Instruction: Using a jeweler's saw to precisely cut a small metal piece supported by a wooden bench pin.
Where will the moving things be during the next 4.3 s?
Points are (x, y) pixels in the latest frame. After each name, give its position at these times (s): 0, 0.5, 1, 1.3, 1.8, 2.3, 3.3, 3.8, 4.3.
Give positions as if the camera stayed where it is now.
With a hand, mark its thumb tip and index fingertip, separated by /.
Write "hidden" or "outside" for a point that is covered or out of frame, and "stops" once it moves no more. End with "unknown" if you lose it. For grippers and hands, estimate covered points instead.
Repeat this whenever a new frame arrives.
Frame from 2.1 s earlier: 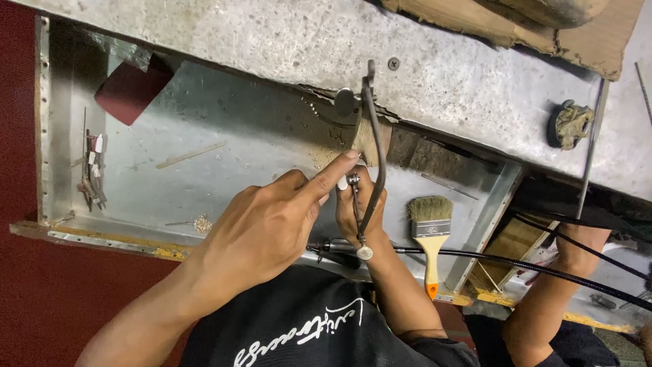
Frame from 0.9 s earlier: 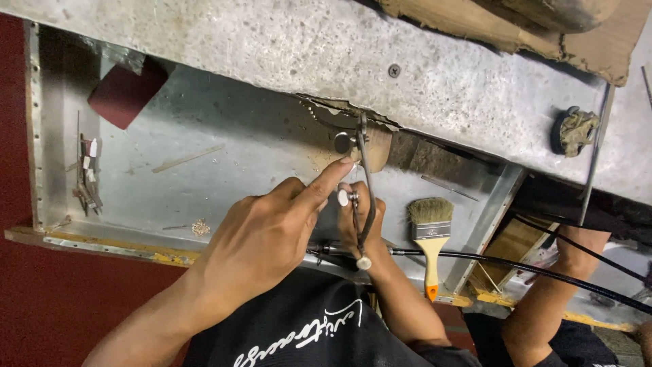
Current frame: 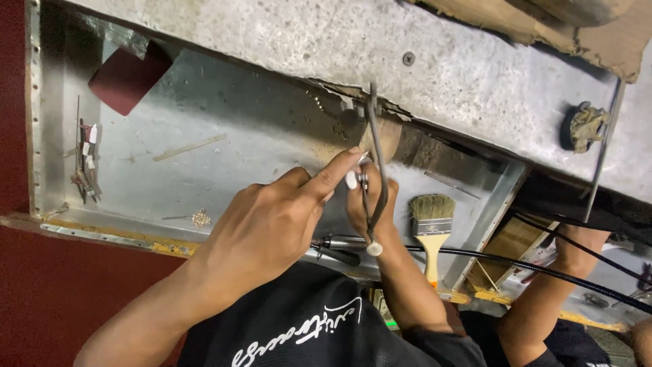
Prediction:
jeweler's saw: (379, 168) (376, 150) (373, 170) (356, 157) (363, 172) (378, 191) (372, 193) (386, 197) (381, 197)
dark metal pliers: (334, 186) (335, 181) (334, 181) (333, 182) (335, 179) (341, 180) (338, 185) (349, 195) (347, 194)
small metal piece: (366, 157) (368, 154) (366, 154) (369, 155) (373, 157) (377, 158) (374, 161) (380, 169) (377, 166)
left hand: (314, 200)/(353, 148) (313, 201)/(354, 147) (315, 202)/(353, 148) (311, 203)/(353, 151) (312, 202)/(353, 148) (313, 204)/(346, 166) (318, 209)/(342, 172) (338, 210)/(365, 167) (339, 212)/(364, 168)
right hand: (362, 176)/(358, 173) (365, 167)/(365, 185) (356, 169)/(351, 174) (357, 166)/(372, 195) (360, 176)/(371, 194) (354, 190)/(351, 199) (350, 189)/(349, 194) (356, 194)/(355, 207) (356, 192)/(355, 204)

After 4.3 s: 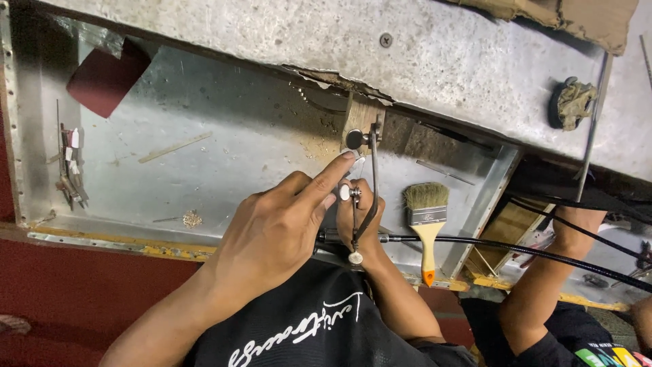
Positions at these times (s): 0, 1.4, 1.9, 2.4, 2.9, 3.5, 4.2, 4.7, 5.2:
jeweler's saw: (372, 189) (375, 184) (377, 182) (375, 161) (367, 168) (367, 190) (352, 177) (362, 175) (369, 156)
dark metal pliers: (332, 186) (335, 183) (332, 182) (332, 179) (331, 179) (332, 178) (318, 169) (326, 173) (323, 173)
small metal piece: (362, 156) (364, 156) (362, 157) (363, 154) (363, 154) (363, 157) (350, 145) stops
left hand: (326, 204)/(348, 158) (321, 202)/(351, 152) (312, 205)/(347, 151) (308, 204)/(350, 152) (308, 202)/(350, 153) (317, 203)/(351, 149) (307, 190)/(333, 141) (312, 193)/(337, 143) (298, 198)/(336, 140)
right hand: (346, 185)/(347, 198) (353, 182)/(354, 195) (358, 176)/(356, 184) (355, 156)/(349, 163) (358, 160)/(361, 180) (362, 177)/(360, 194) (334, 181)/(333, 192) (339, 187)/(339, 186) (350, 159)/(344, 159)

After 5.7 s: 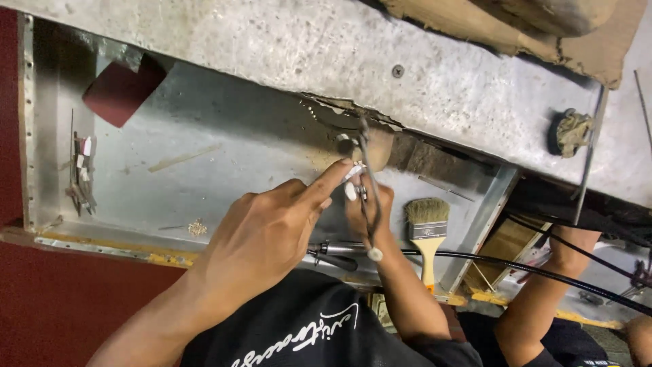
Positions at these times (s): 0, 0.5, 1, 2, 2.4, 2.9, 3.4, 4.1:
jeweler's saw: (372, 186) (370, 187) (365, 186) (371, 180) (376, 178) (378, 174) (525, 271) (542, 259)
dark metal pliers: (331, 190) (330, 188) (334, 189) (334, 188) (332, 187) (327, 188) (337, 232) (333, 214)
small metal piece: (361, 164) (360, 163) (362, 162) (362, 163) (361, 162) (357, 167) (376, 221) (366, 193)
left hand: (317, 211)/(347, 160) (319, 205)/(348, 159) (322, 207)/(347, 161) (313, 211)/(346, 160) (316, 207)/(345, 159) (311, 205)/(343, 162) (325, 249)/(357, 214) (326, 235)/(347, 191)
right hand: (354, 180)/(354, 192) (361, 186)/(355, 190) (350, 194)/(349, 206) (356, 177)/(359, 193) (355, 177)/(353, 186) (348, 177)/(355, 195) (377, 223)/(371, 209) (367, 196)/(367, 185)

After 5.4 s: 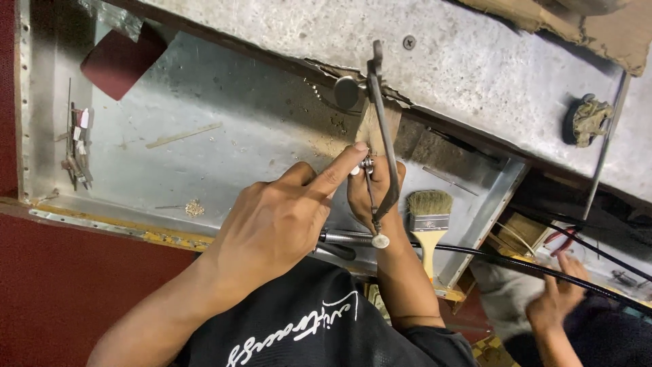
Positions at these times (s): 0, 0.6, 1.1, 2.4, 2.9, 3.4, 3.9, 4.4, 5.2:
jeweler's saw: (387, 148) (370, 153) (360, 154) (361, 167) (365, 179) (378, 177) (383, 168) (390, 158) (364, 171)
right hand: (367, 165)/(367, 128) (359, 159)/(367, 186) (356, 157)/(372, 186) (363, 172)/(364, 187) (365, 182)/(352, 177) (359, 180)/(363, 195) (364, 169)/(356, 176) (356, 160)/(353, 160) (355, 171)/(366, 189)

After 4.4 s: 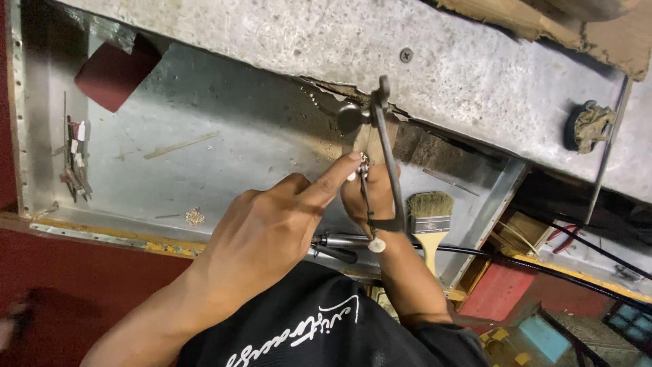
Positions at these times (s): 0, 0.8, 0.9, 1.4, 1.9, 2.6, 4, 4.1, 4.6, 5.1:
jeweler's saw: (387, 163) (362, 175) (358, 182) (367, 190) (369, 191) (360, 190) (362, 168) (356, 168) (361, 186) (360, 184)
left hand: (304, 208)/(352, 159) (315, 211)/(350, 158) (311, 209)/(351, 160) (321, 207)/(353, 159) (323, 207)/(353, 159) (316, 208)/(352, 160) (316, 206)/(353, 160) (309, 206)/(351, 160) (324, 207)/(355, 156) (318, 204)/(355, 161)
right hand: (353, 166)/(350, 166) (353, 175)/(364, 192) (352, 175)/(365, 192) (355, 191)/(354, 196) (359, 188)/(352, 189) (354, 196)/(352, 191) (358, 174)/(364, 197) (354, 173)/(368, 193) (355, 186)/(349, 191) (364, 188)/(354, 188)

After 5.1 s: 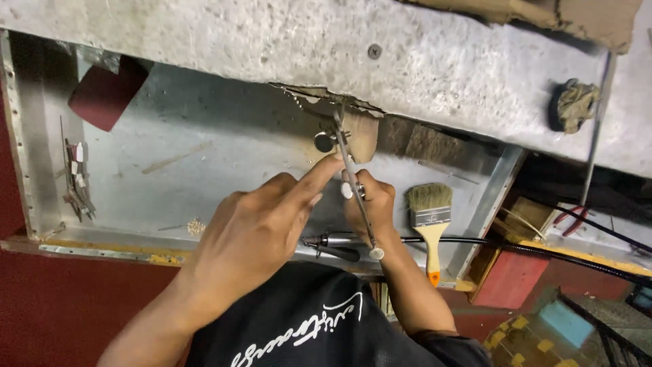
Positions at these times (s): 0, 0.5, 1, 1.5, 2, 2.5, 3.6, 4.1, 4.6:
jeweler's saw: (354, 181) (346, 188) (351, 184) (344, 159) (335, 150) (349, 179) (531, 332) (518, 333) (498, 270)
dark metal pliers: (320, 187) (312, 190) (309, 185) (311, 184) (311, 185) (313, 184) (306, 249) (302, 242) (226, 196)
small metal piece: hidden (335, 162) hidden hidden hidden (338, 160) (363, 247) (355, 246) hidden
left hand: (305, 205)/(335, 160) (302, 212)/(325, 158) (303, 202)/(328, 149) (299, 208)/(325, 153) (297, 204)/(326, 153) (300, 202)/(326, 152) (327, 256)/(319, 233) (328, 250)/(318, 226) (228, 207)/(220, 197)
right hand: (358, 185)/(348, 186) (348, 184)/(360, 202) (341, 178)/(355, 198) (356, 177)/(362, 188) (337, 162)/(355, 187) (342, 178)/(353, 197) (365, 253)/(372, 245) (358, 248)/(354, 240) (396, 211)/(396, 206)

